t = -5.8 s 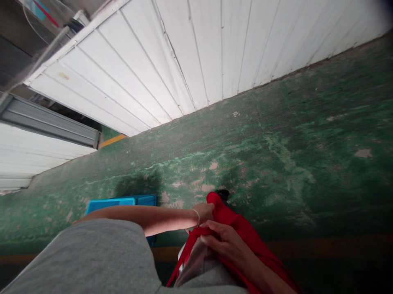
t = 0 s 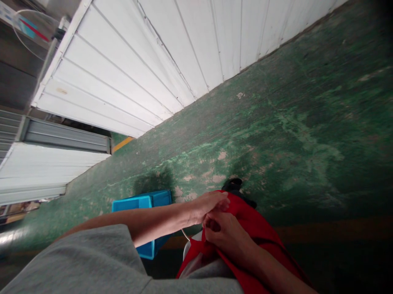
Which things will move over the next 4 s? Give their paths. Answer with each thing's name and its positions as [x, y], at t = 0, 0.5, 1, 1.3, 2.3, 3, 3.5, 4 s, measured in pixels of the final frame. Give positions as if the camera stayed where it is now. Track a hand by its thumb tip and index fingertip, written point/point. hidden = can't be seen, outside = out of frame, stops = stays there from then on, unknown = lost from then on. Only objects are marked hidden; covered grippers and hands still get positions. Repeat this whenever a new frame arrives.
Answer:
silver bangle: [186, 236] [185, 234] [179, 243] [161, 224] outside hidden outside outside
left hand: [230, 195]/[234, 204] [189, 220]/[195, 229] [181, 215]/[182, 227] [181, 212]/[172, 219] outside outside outside outside
right hand: [211, 231]/[207, 231] [208, 226]/[206, 229] [197, 239]/[192, 227] [195, 241]/[189, 243] outside unknown

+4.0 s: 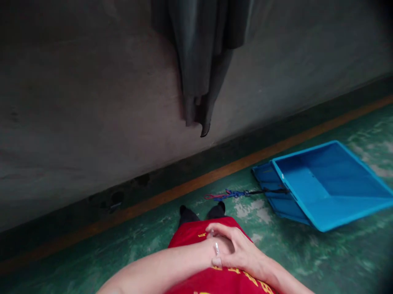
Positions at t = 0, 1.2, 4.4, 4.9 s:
silver bangle: [217, 250] hidden [221, 207] [220, 208]
right hand: [215, 267]/[207, 234] [287, 208]/[269, 199] [220, 211]/[217, 203] [219, 212]/[215, 204]

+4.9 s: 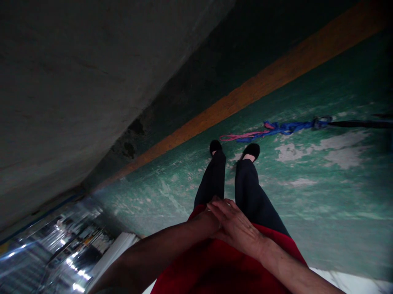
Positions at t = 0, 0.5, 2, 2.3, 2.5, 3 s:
silver bangle: [218, 220] [215, 213] [217, 215] [210, 204] [208, 194] [209, 195]
left hand: [231, 213]/[228, 205] [223, 214]/[222, 204] [236, 208]/[233, 200] [227, 184]/[235, 182] [215, 166]/[223, 160] [238, 161]/[242, 159]
right hand: [212, 235]/[207, 206] [215, 228]/[216, 216] [218, 206]/[211, 205] [229, 192]/[226, 188] [225, 192]/[222, 188] [216, 195]/[208, 192]

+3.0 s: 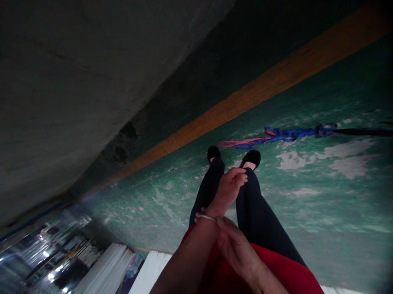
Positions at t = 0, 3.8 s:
right hand: [217, 219]/[206, 214] [220, 237]/[212, 221]

